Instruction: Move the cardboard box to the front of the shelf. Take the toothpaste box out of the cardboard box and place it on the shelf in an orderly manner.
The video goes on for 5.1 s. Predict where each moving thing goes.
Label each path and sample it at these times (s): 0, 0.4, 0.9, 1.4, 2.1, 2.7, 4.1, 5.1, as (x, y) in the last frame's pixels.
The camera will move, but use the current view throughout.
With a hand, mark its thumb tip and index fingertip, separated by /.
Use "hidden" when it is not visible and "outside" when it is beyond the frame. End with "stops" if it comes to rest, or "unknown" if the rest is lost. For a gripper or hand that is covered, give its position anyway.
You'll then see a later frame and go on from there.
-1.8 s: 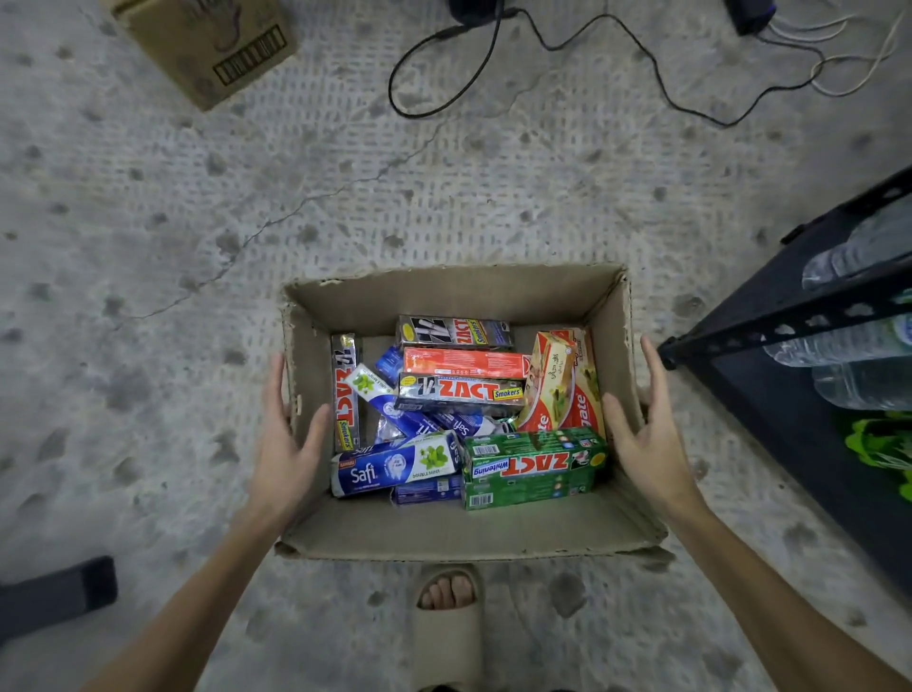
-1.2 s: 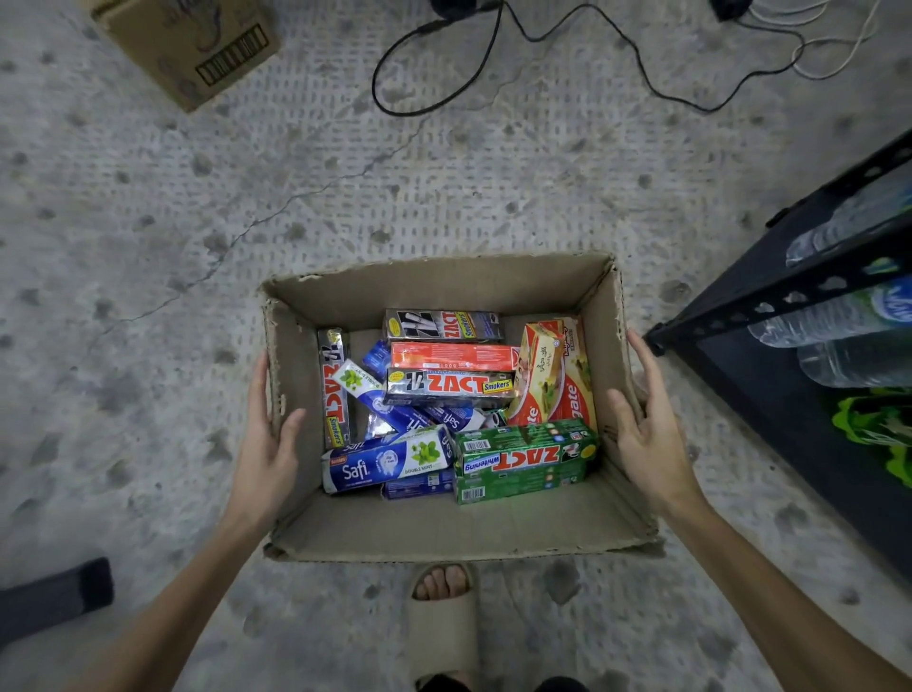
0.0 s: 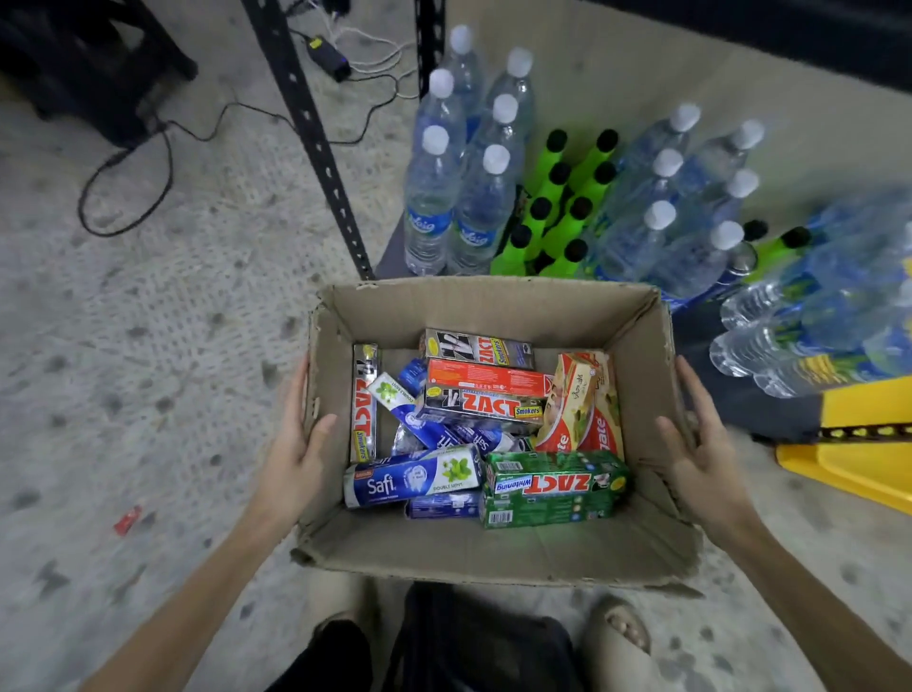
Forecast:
open cardboard box: (492, 432) (560, 463) (557, 454) stops
blue and white Safi mint toothpaste box: (413, 477) (413, 477) (413, 477) (413, 477) (413, 477) (413, 477) (519, 410) outside
green Zact toothpaste box: (553, 478) (553, 478) (553, 478) (553, 478) (553, 478) (553, 478) (623, 444) outside
left hand: (329, 416)/(309, 360) (422, 410)/(409, 357) (446, 408)/(443, 361) (467, 392)/(463, 348) (484, 396)/(465, 347) (483, 404)/(461, 350) (531, 437)/(542, 390) outside
right hand: (663, 422)/(681, 361) (721, 483)/(752, 432) (686, 480)/(722, 442) (687, 480)/(724, 449) (659, 479)/(712, 451) (662, 475)/(718, 448) (627, 478)/(648, 437) outside

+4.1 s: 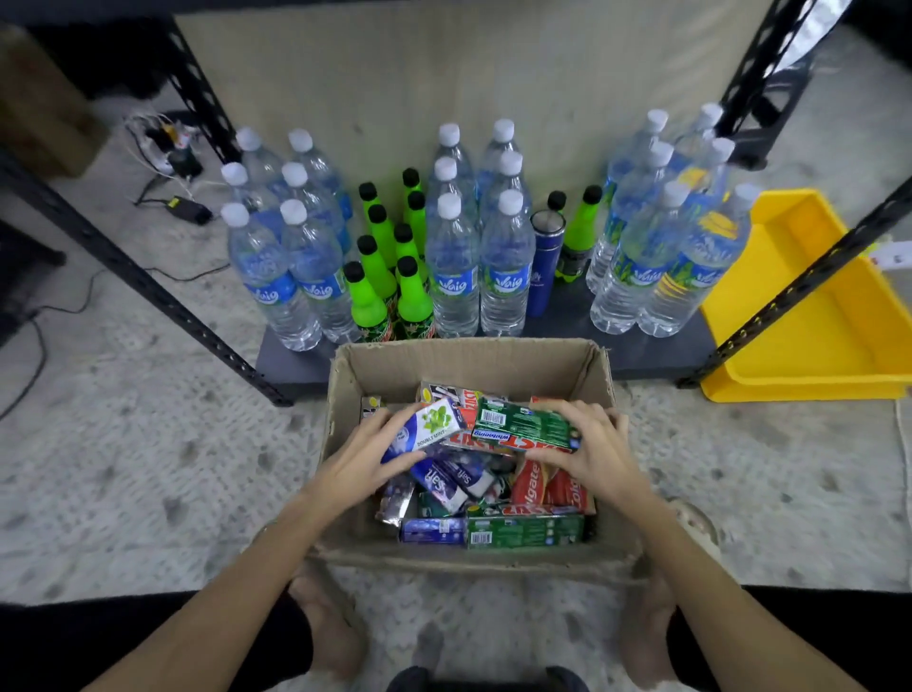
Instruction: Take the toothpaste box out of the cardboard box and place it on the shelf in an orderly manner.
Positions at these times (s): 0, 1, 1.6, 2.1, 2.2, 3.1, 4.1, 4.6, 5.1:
blue and white Safi mint toothpaste box: (413, 434) outside outside outside outside outside stops
green Zact toothpaste box: (524, 427) outside outside outside outside outside stops
red and cream Colgate toothpaste box: (530, 482) (530, 482) (530, 482) (530, 482) (530, 482) (530, 482) (530, 482) (535, 449) (538, 451)
left hand: (422, 451)/(420, 401) outside outside outside outside outside (454, 435)/(423, 401) (443, 465)/(417, 433) (450, 442)/(436, 425)
right hand: (526, 453)/(534, 406) outside outside outside outside outside (526, 425)/(560, 391) (529, 422)/(551, 409) (525, 442)/(541, 402)

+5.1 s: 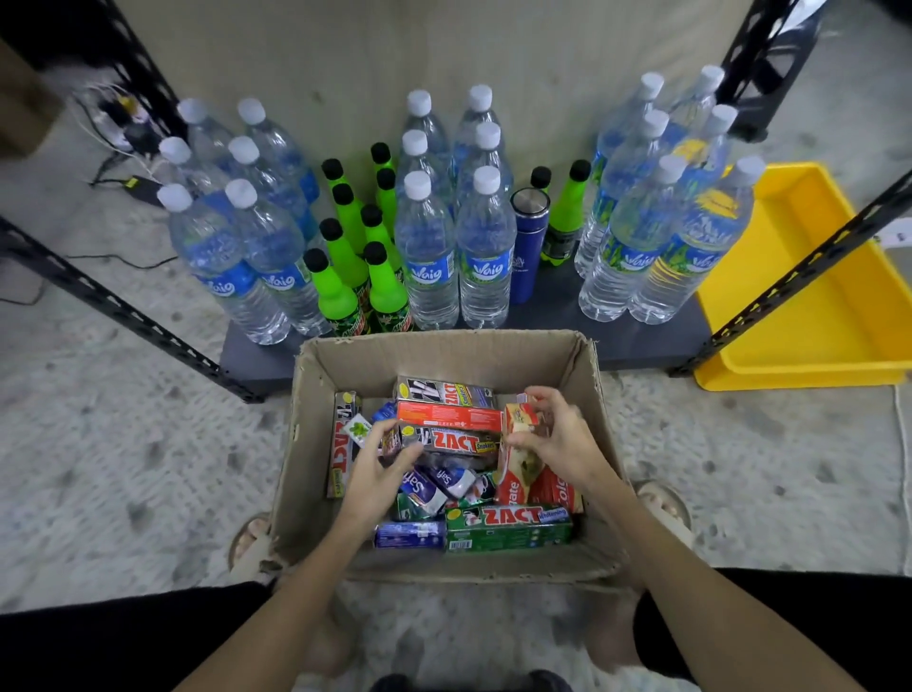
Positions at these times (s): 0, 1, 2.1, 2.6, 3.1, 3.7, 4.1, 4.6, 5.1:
silver Zact Smokers toothpaste box: (445, 442) outside outside outside outside outside outside outside outside
red and cream Colgate toothpaste box: (519, 454) outside outside outside outside outside outside stops
left hand: (424, 445)/(410, 424) outside outside outside outside outside outside outside (423, 345)/(390, 300)
right hand: (506, 442)/(525, 397) outside unknown

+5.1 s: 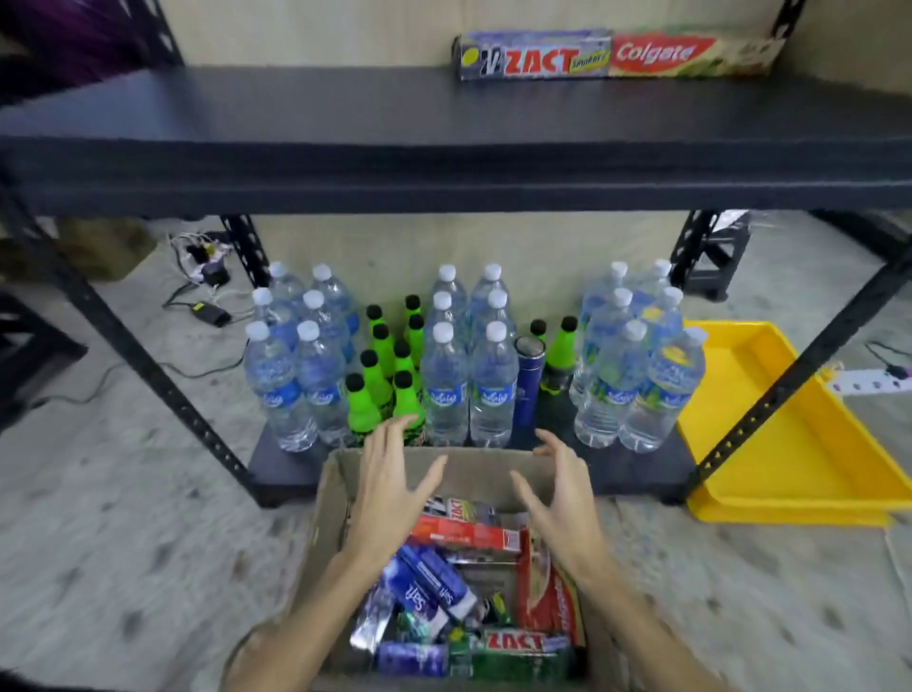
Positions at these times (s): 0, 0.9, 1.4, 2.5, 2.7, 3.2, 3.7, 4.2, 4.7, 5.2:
blue Safi toothpaste box: (410, 592) (409, 594) (409, 577) (474, 30) (496, 35) (520, 67) (545, 63) (543, 67) (546, 63) (536, 65)
red Colgate toothpaste box: (465, 535) (455, 531) (472, 505) outside (723, 43) (705, 55) (698, 59) (691, 65) (697, 57) (711, 61)
left hand: (443, 456)/(419, 417) (382, 598)/(402, 553) (394, 578)/(395, 545) (432, 43)/(421, 2) (473, 27)/(450, 10) (505, 36)/(490, 19) (542, 34)/outside (548, 32)/outside (558, 15)/outside (589, 45)/outside
right hand: (515, 476)/(536, 432) (482, 549)/(482, 505) (495, 519)/(499, 481) (780, 38)/outside (762, 63)/(782, 5) (752, 49)/(762, 14) (740, 45)/outside (733, 43)/outside (730, 34)/outside (744, 53)/outside

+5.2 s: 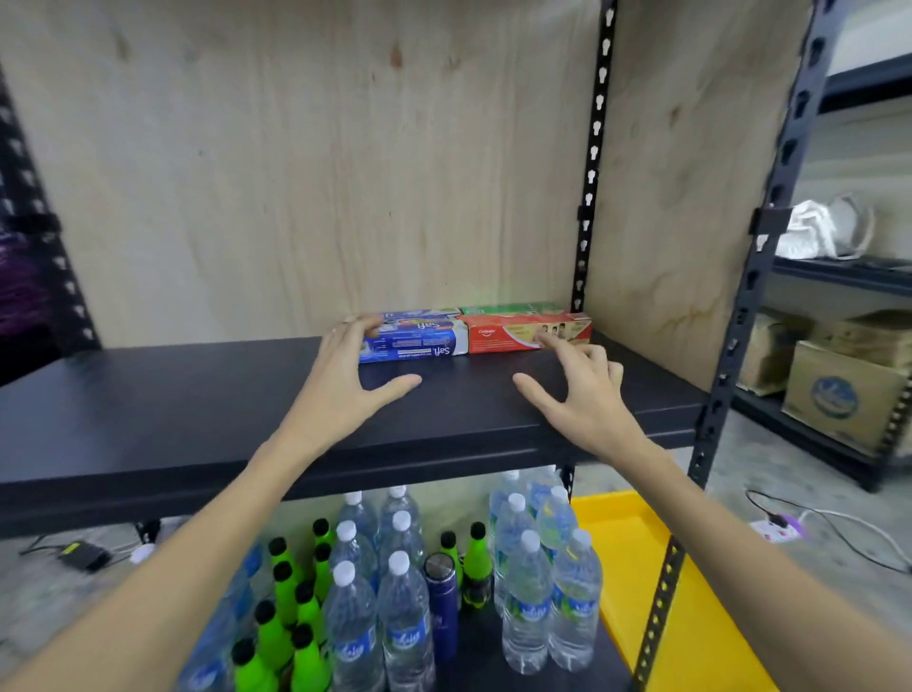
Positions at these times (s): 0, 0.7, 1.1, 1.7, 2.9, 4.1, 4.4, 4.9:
silver Zact Smokers toothpaste box: hidden outside outside outside outside outside outside (414, 641)
left hand: (416, 378)/(387, 321) outside outside outside outside outside outside outside
right hand: (522, 372)/(541, 331) outside/(456, 680) outside outside outside outside outside (477, 671)/(488, 624)

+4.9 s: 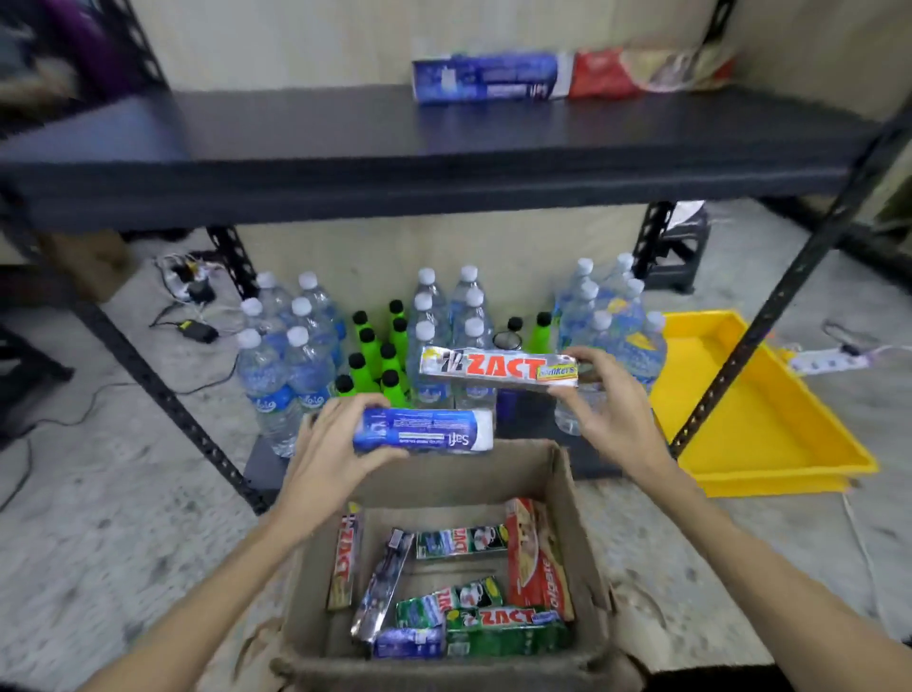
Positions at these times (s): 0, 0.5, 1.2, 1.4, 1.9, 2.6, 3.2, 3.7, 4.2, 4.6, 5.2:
blue Safi toothpaste box: (423, 429) (442, 203) (488, 104) (497, 98) stops
silver Zact Smokers toothpaste box: (499, 367) (618, 153) (645, 88) (642, 86) (638, 90) (644, 81) stops
silver toothpaste box with barcode: (382, 582) (382, 582) (382, 582) (382, 582) (382, 582) (382, 582) (382, 582) (382, 582) (383, 587) (407, 525) (410, 390)
red Colgate toothpaste box with family picture: (526, 556) (526, 556) (526, 556) (526, 556) (526, 556) (526, 556) (526, 556) (526, 556) (522, 550) (493, 499) (527, 383)
left hand: (410, 451)/(391, 408) (425, 226)/(391, 169) (476, 105)/(450, 83) (487, 102)/(438, 54) (497, 96)/(442, 41) (521, 83)/(497, 15) (438, 466)/(417, 428) (411, 559)/(385, 541) (401, 585)/(386, 554) (408, 537)/(400, 494) (404, 418)/(399, 358)
right hand: (556, 388)/(568, 358) (705, 180)/(720, 131) (685, 86)/(709, 61) (660, 85)/(704, 42) (661, 91)/(692, 41) (649, 72)/(685, 25) (502, 461)/(525, 428) (497, 548)/(527, 516) (498, 561)/(537, 535) (485, 528)/(503, 486) (529, 422)/(543, 375)

